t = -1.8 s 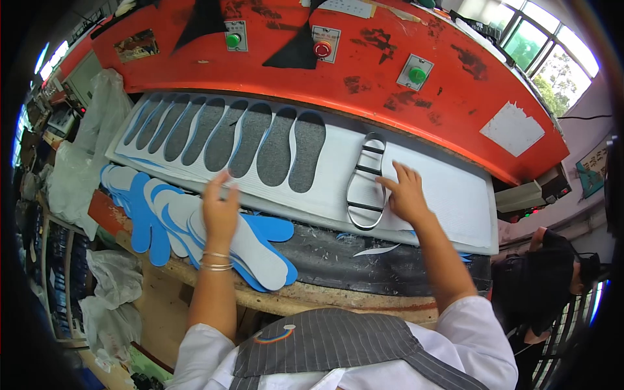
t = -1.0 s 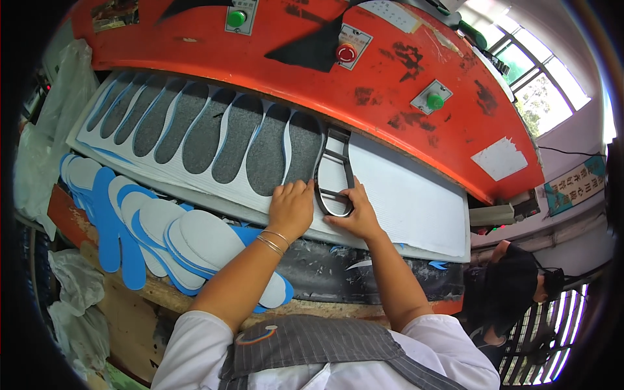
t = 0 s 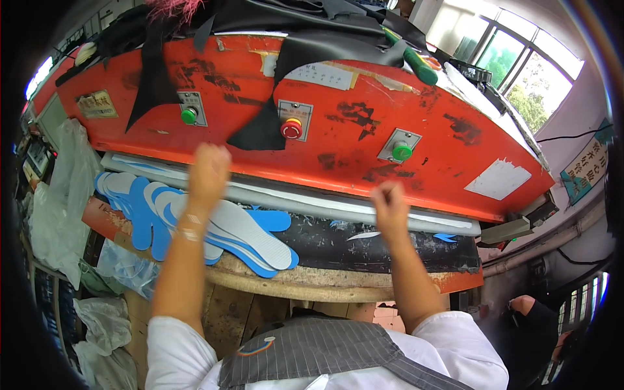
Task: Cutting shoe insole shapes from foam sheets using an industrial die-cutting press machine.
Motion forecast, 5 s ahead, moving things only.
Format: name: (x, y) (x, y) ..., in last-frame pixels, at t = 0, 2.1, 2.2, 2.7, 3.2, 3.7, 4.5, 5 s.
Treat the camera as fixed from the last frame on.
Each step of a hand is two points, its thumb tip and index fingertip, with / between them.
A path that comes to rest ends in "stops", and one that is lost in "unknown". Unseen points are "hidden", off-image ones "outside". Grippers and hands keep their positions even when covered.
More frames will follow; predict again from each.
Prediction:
metal insole-shaped cutting die: hidden (373, 190) (388, 199) (396, 223) (394, 254) (421, 219) (389, 199) (346, 191)
blue foam insole: hidden (319, 200) (337, 212) (274, 261) (255, 245) stops
stack of white and blue foam insoles: hidden hidden hidden (389, 227) (391, 250) (311, 272) (300, 259) (300, 259)
left hand: (226, 154)/(222, 162) (326, 195)/(329, 190) (329, 211)/(333, 208) (254, 284)/(263, 265) (371, 253)/(355, 226) (262, 244)/(238, 226) (334, 212)/(322, 206) (332, 227)/(331, 214)
right hand: (372, 191)/(377, 193) (408, 236)/(410, 237) (392, 241)/(397, 241) (404, 247)/(382, 213) (375, 284)/(367, 247) (401, 218)/(394, 206) (376, 245)/(383, 216) (340, 241)/(351, 207)

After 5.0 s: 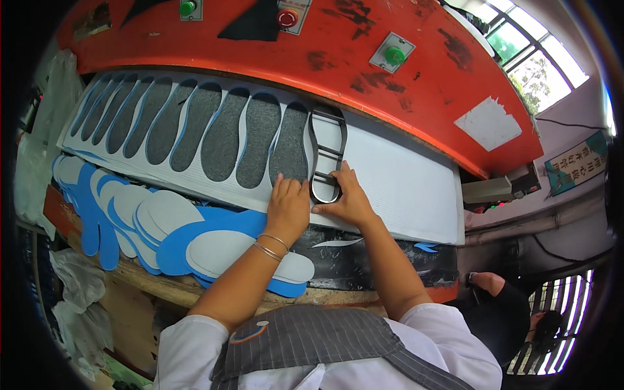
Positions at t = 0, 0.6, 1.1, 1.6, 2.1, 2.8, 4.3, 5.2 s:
metal insole-shaped cutting die: (328, 156) (336, 173) (336, 173) (336, 173) (336, 173) (334, 145) (388, 183) (386, 225)
sliding press table with wooden edge: (327, 265) (327, 265) (327, 265) (324, 223) (321, 232) (327, 258) stops
blue and white foam insoles: hidden hidden hidden hidden hidden (317, 170) (301, 200) (259, 285)
left hand: (306, 197)/(306, 182) (284, 172)/(272, 140) (122, 83)/(116, 53) (303, 282)/(300, 277) (304, 279)/(291, 273) (297, 232)/(300, 207) (267, 182)/(251, 158) (215, 251)/(172, 242)
right hand: (315, 215)/(331, 174) (333, 191)/(360, 142) (410, 104)/(426, 109) (324, 299)/(330, 272) (330, 293)/(331, 274) (346, 164)/(349, 162) (360, 192)/(382, 172) (396, 240)/(377, 228)

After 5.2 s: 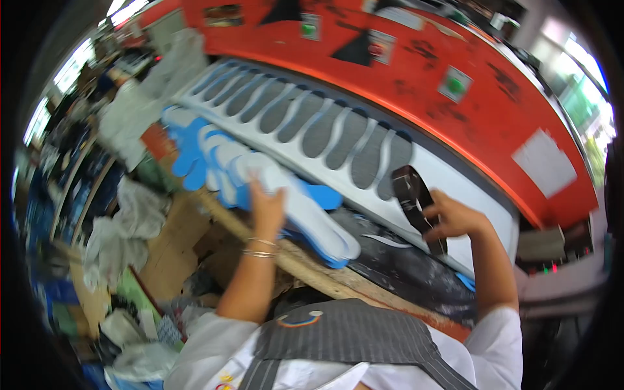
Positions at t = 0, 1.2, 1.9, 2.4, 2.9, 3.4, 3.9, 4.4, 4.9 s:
metal insole-shaped cutting die: (419, 208) (416, 178) (421, 160) (421, 160) (421, 160) (421, 160) (424, 170) (501, 183) (493, 241)
sliding press table with wooden edge: (366, 258) (366, 258) (366, 258) (366, 258) (384, 215) (381, 215) (395, 245) stops
white and blue foam sheet with cutouts: (336, 146) (336, 146) (336, 146) (336, 146) (336, 146) (336, 146) (356, 163) (379, 157) (379, 157)
blue and white foam insoles: (302, 214) (312, 161) stops
blue foam insole: hidden hidden hidden hidden hidden hidden hidden (426, 182) (459, 189)
stack of white and blue foam insoles: hidden hidden hidden hidden hidden hidden (412, 181) (473, 185) hidden
left hand: (282, 189)/(254, 168) (390, 192)/(396, 180) (259, 54)/(252, 36) (264, 51)/(250, 34) (356, 250)/(360, 238) (361, 246)/(357, 230) (377, 187)/(388, 188) (406, 213)/(413, 167) (438, 191)/(433, 194)
right hand: (429, 237)/(416, 222) (402, 221)/(418, 203) (433, 109)/(450, 110) (431, 111)/(444, 118) (366, 270)/(385, 250) (370, 268)/(385, 254) (407, 212)/(407, 209) (509, 201)/(499, 201) (484, 249)/(487, 255)

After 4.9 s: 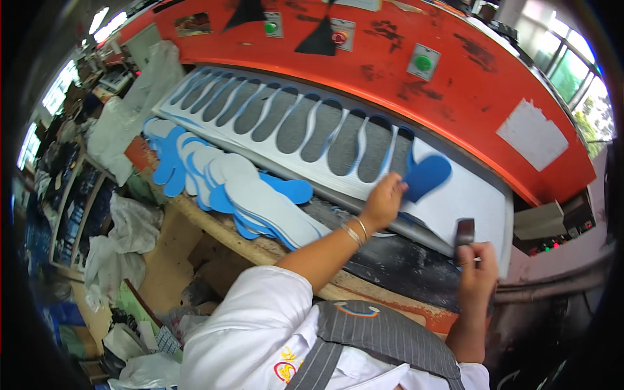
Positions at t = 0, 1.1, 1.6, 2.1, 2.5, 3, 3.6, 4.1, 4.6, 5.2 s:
metal insole-shaped cutting die: (464, 242) (388, 230) (442, 192) (433, 181) (417, 164) (412, 167) hidden hidden (414, 166) (416, 173)
sliding press table with wooden edge: (366, 258) (366, 258) (366, 258) (366, 258) (366, 258) (366, 258) (366, 258) (368, 219) (367, 230) (383, 274)
blue foam insole: (424, 178) (243, 219) stops
stack of white and blue foam insoles: hidden (356, 228) (299, 184) (296, 176) stops
left hand: (404, 183)/(400, 186) (375, 223)/(381, 204) (289, 132)/(271, 105) (392, 195)/(394, 184) unknown
right hand: (463, 247)/(468, 254) (369, 273)/(370, 236) (428, 190)/(443, 191) (414, 226)/(433, 200) (399, 210)/(418, 183) (400, 208)/(418, 176) (393, 90)/(416, 85) (345, 278)/(361, 256) (347, 289)/(355, 270) (394, 217)/(399, 215)

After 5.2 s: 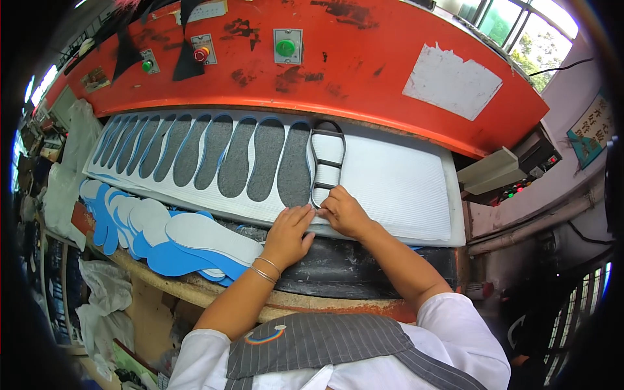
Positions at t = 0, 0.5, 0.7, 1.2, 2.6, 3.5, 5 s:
metal insole-shaped cutting die: (327, 164) (376, 184) (402, 205) (391, 211) (376, 193) (359, 179) hidden
sliding press table with wooden edge: (317, 270) (317, 270) (317, 270) (317, 270) (317, 270) (314, 268) (305, 192)
blue foam insole: hidden (328, 181) (335, 179) (303, 218) hidden hidden hidden
stack of white and blue foam insoles: (327, 168) (374, 181) (402, 202) (393, 210) (268, 231) stops
left hand: (311, 236)/(313, 212) (320, 173)/(311, 149) (350, 165)/(342, 156) (294, 213)/(296, 202) (330, 193)/(331, 177) (340, 201)/(339, 179) (297, 227)/(290, 226)
right hand: (320, 213)/(325, 210) (386, 248)/(393, 243) (403, 264)/(409, 258) (383, 221)/(396, 199) (367, 241)/(379, 216) (352, 217)/(371, 189) (312, 247)/(320, 229)

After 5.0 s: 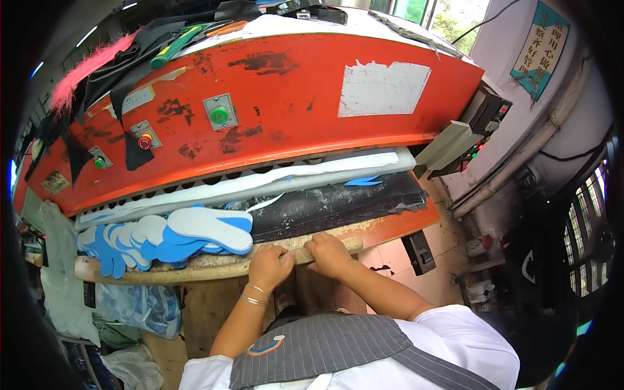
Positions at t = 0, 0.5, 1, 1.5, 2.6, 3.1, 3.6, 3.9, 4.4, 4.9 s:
metal insole-shaped cutting die: hidden (335, 172) (331, 166) (393, 170) (356, 258) (336, 236) (355, 192) (350, 171) (343, 168) (337, 167)
sliding press table with wooden edge: (288, 222) (328, 272) (328, 272) (328, 272) (328, 272) (328, 272) (328, 272) (328, 272) (328, 272) (320, 256)
white and blue foam sheet with cutouts: (239, 185) (239, 185) (264, 203) (263, 197) stops
blue foam insole: hidden hidden hidden (321, 184) (247, 285) stops
stack of white and blue foam insoles: hidden (335, 174) (327, 169) (378, 175) (334, 261) (290, 245) (233, 276) (229, 266) stops
left hand: (291, 255)/(285, 256) (342, 214)/(340, 206) (333, 188)/(330, 187) (332, 187)/(307, 167) (378, 283)/(351, 228) (302, 240)/(287, 223) (206, 275)/(188, 263) (313, 209)/(305, 196) (339, 205)/(339, 193) (325, 197)/(312, 174)
right hand: (310, 267)/(311, 250) (350, 204)/(349, 194) (342, 187)/(345, 186) (415, 181)/(411, 185) (362, 287)/(356, 251) (355, 258)/(338, 244) (355, 193)/(354, 193) (344, 172)/(347, 168) (348, 208)/(351, 178) (346, 199)/(349, 164)

